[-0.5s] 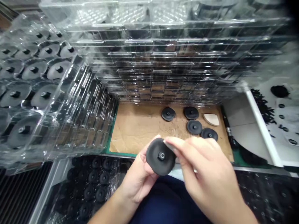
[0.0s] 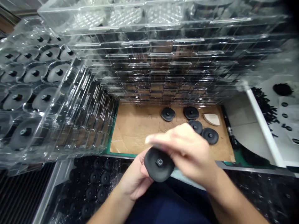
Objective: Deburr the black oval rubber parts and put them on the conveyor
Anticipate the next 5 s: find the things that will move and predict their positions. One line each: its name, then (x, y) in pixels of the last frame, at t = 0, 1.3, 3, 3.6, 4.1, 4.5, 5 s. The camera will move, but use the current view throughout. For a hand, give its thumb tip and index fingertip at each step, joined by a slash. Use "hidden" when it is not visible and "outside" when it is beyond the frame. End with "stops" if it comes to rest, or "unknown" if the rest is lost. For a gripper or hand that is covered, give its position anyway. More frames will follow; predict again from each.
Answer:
black oval rubber part: (159, 164) (151, 161) hidden (139, 161) (148, 162) (151, 171) (85, 218)
white triangular deburring pad: (150, 140) (141, 142) (136, 159) (160, 138) (162, 140) stops
left hand: (160, 168)/(162, 148) (150, 168)/(149, 146) unknown
right hand: (166, 146)/(150, 146) (156, 154)/(141, 151) (159, 158)/(142, 157) (165, 145)/(157, 143) (168, 159)/(162, 156) (155, 174)/(156, 168) (148, 166)/(149, 163)

